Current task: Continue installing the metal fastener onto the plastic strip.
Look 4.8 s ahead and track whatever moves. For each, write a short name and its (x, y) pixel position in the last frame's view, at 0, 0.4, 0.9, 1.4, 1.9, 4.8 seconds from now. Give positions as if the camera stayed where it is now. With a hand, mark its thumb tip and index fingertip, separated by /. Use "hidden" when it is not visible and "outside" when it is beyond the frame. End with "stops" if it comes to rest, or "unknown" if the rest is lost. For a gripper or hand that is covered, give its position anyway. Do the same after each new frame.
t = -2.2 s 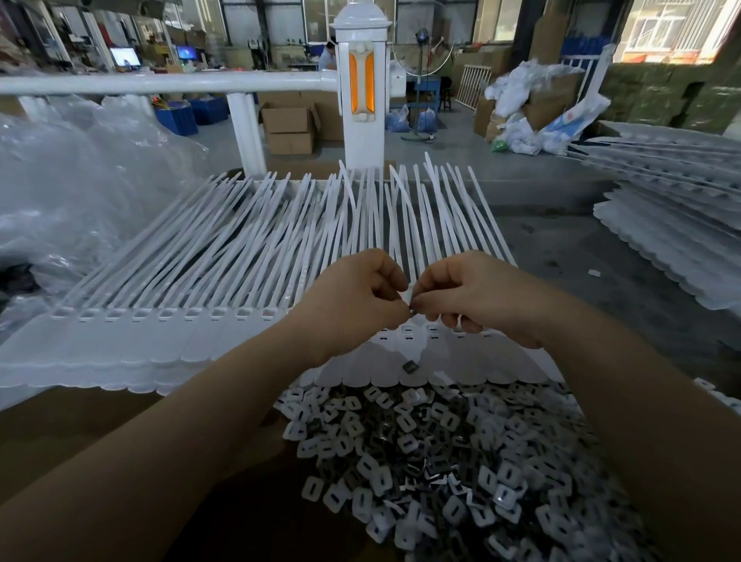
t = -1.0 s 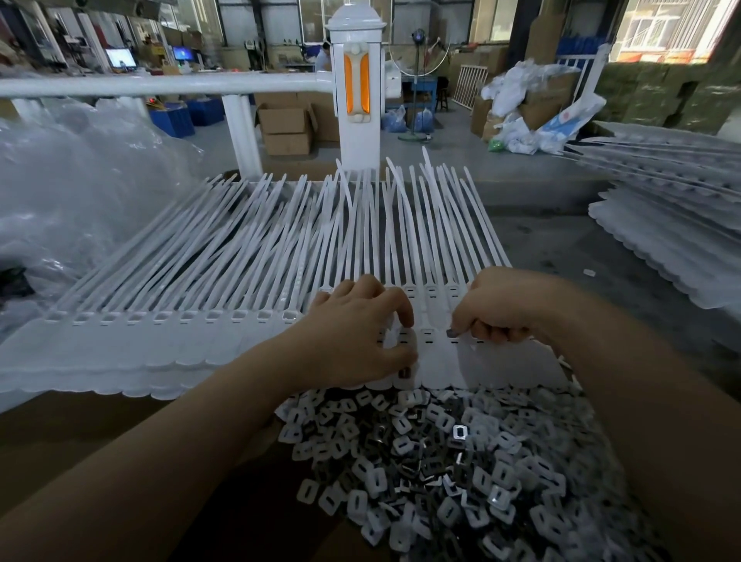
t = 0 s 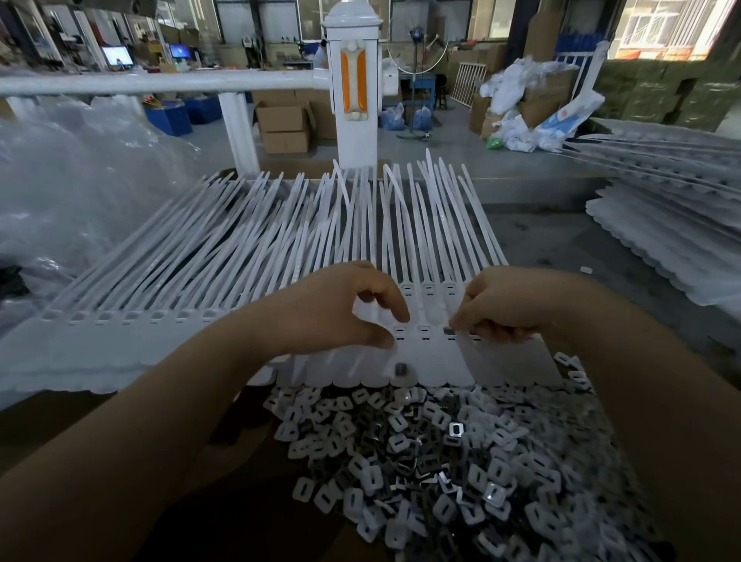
small metal fastener: (448, 331) (449, 329) (425, 319) (415, 312) (450, 322) hidden
left hand: (400, 343)/(414, 321) (413, 402)/(412, 385) (405, 334)/(413, 324) (414, 316)/(410, 287) (428, 349)/(443, 334) (432, 401)/(429, 398)
right hand: (451, 329)/(470, 334) (449, 323)/(466, 333) (424, 317)/(429, 321) (415, 313)/(418, 319) (448, 319)/(455, 322) (446, 305)/(458, 314)

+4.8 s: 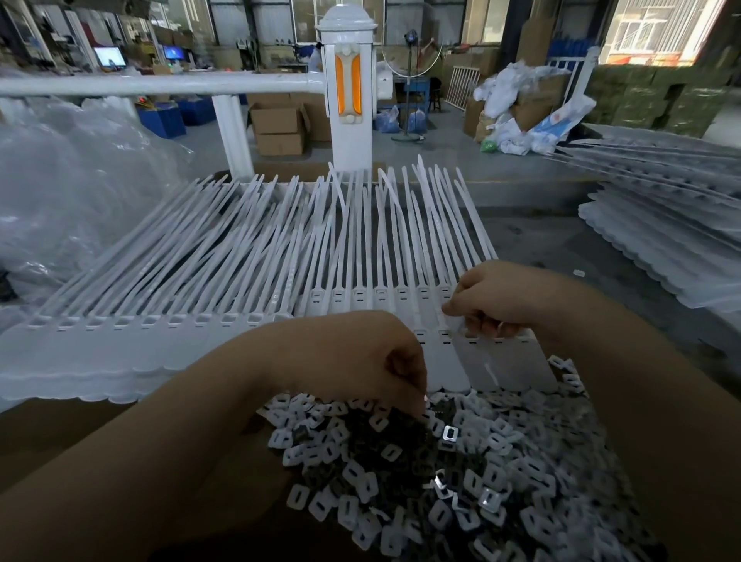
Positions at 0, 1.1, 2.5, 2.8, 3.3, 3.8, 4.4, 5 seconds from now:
small metal fastener: hidden (413, 305) (468, 333) stops
white plastic cap: hidden hidden hidden hidden hidden (474, 425) (429, 308) (423, 303)
left hand: (428, 405)/(425, 402) (408, 320)/(406, 298) (412, 369)/(438, 328) (411, 371)/(437, 330) (410, 372)/(438, 332) (471, 424)/(486, 410) (422, 315)/(427, 312) (416, 300)/(420, 303)
right hand: (442, 308)/(453, 317) (415, 304)/(418, 313) (472, 331)/(474, 337) (473, 331)/(474, 337) (475, 329)/(476, 333) (466, 320)/(468, 327) (434, 307)/(432, 298) (422, 308)/(422, 303)

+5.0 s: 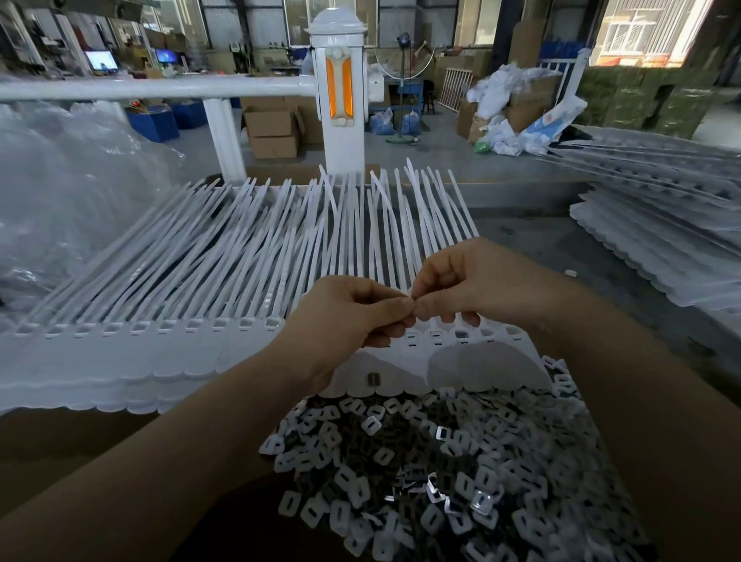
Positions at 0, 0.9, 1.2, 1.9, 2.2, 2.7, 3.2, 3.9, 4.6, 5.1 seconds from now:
small metal fastener: hidden hidden hidden hidden hidden hidden hidden (445, 328) (462, 297) (460, 299)
left hand: (407, 303)/(410, 307) (458, 314)/(439, 333) (456, 313)/(439, 329) (463, 317)/(452, 330) (461, 328)/(444, 333) (470, 342)/(453, 331) (443, 435)/(458, 420) (443, 340)/(440, 334) (465, 310)/(458, 304) (453, 292)/(451, 299)
right hand: (413, 312)/(412, 306) (439, 289)/(439, 291) (441, 284)/(442, 290) (444, 287)/(439, 292) (442, 285)/(439, 291) (439, 285)/(440, 294) (441, 289)/(441, 297) (439, 295)/(438, 301) (464, 294)/(454, 301) (461, 298)/(461, 309)

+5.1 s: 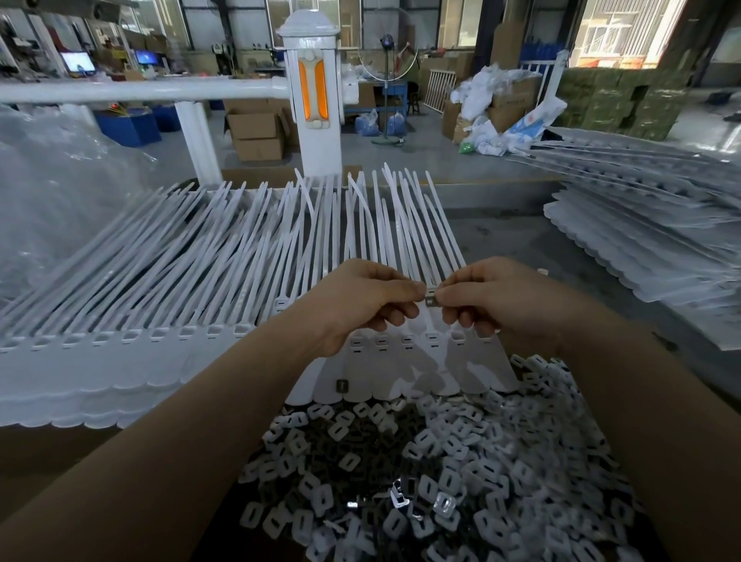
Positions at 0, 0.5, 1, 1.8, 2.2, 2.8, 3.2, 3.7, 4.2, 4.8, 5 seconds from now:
small metal fastener: (431, 298) (441, 311) (455, 336) stops
small metal fastener: hidden hidden hidden hidden hidden hidden (419, 423) (405, 297) (406, 311) (411, 307) (412, 305)
left hand: (424, 291)/(422, 298) (438, 293)/(431, 317) (464, 316)/(444, 331) (443, 331)/(448, 330) (411, 452)/(429, 425) (414, 434)/(415, 410) (420, 411)/(426, 409) (398, 307)/(400, 308) (398, 326)/(403, 309) (405, 320)/(410, 303) (406, 308)/(413, 299)
right hand: (433, 297)/(433, 307) (471, 282)/(456, 278) (459, 283)/(449, 278) (460, 282)/(449, 277) (461, 283)/(450, 279) (461, 284)/(450, 279) (460, 283)/(451, 278) (414, 305)/(410, 303) (408, 307)/(408, 309) (412, 297)/(409, 309) (415, 300)/(412, 310)

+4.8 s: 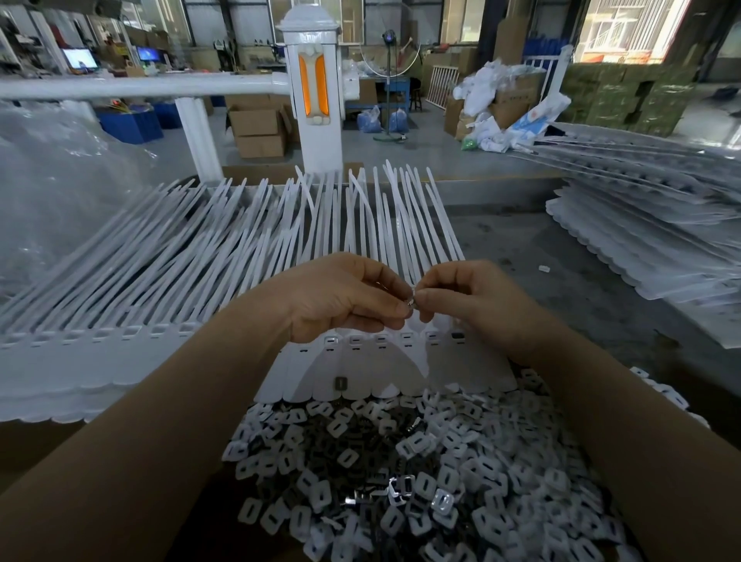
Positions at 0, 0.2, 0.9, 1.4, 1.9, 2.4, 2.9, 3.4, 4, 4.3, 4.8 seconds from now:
small metal fastener: (411, 302) (412, 301) (419, 290) (421, 288) (471, 317) (479, 332) (482, 335) (459, 285) (444, 276) (483, 318) (482, 336)
left hand: (404, 315)/(410, 299) (405, 304)/(413, 295) (413, 299)/(414, 298) (418, 286)/(415, 295) (472, 312)/(468, 318) (482, 315)/(477, 324) (484, 317)/(482, 320) (457, 284)/(462, 290) (442, 273)/(443, 284) (481, 312)/(481, 319) (485, 325)/(480, 332)
right hand: (411, 293)/(408, 305) (414, 296)/(412, 306) (437, 273)/(432, 282) (421, 284)/(420, 292) (462, 254)/(448, 256) (456, 254)/(444, 258) (457, 252)/(444, 257) (464, 263)/(450, 264) (444, 273)/(444, 283) (462, 255)/(450, 268) (457, 255)/(446, 268)

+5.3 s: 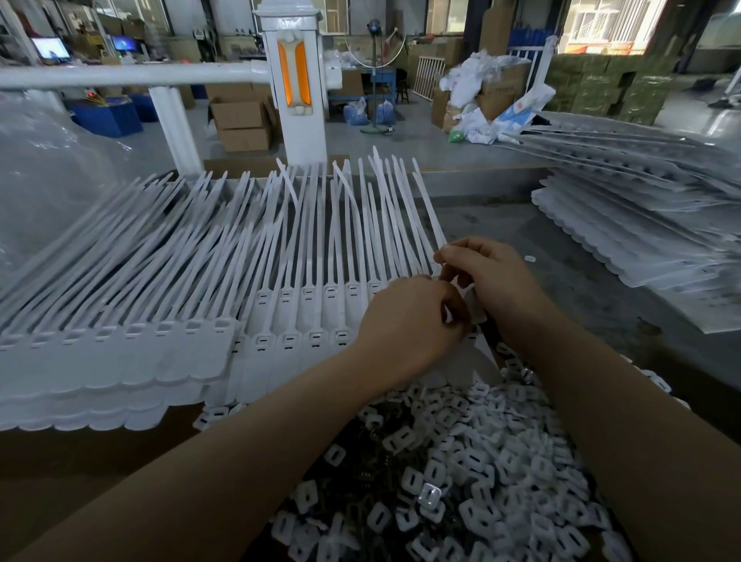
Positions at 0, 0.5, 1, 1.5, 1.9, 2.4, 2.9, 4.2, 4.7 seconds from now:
white plastic cap: hidden hidden hidden hidden hidden hidden (437, 320) (411, 274) (412, 271)
left hand: (470, 316)/(472, 317) (471, 305)/(473, 312) (465, 318)/(464, 307) (456, 324)/(475, 313) (446, 339)/(467, 319) (471, 413)/(484, 397) (438, 317)/(432, 320) (406, 274)/(403, 280) (404, 269)/(405, 272)
right hand: (443, 246)/(433, 260) (444, 245)/(434, 261) (444, 245)/(434, 260) (443, 246)/(434, 259) (446, 244)/(436, 259) (446, 245)/(436, 258) (444, 248)/(437, 260) (413, 266)/(409, 271) (414, 269)/(411, 273)

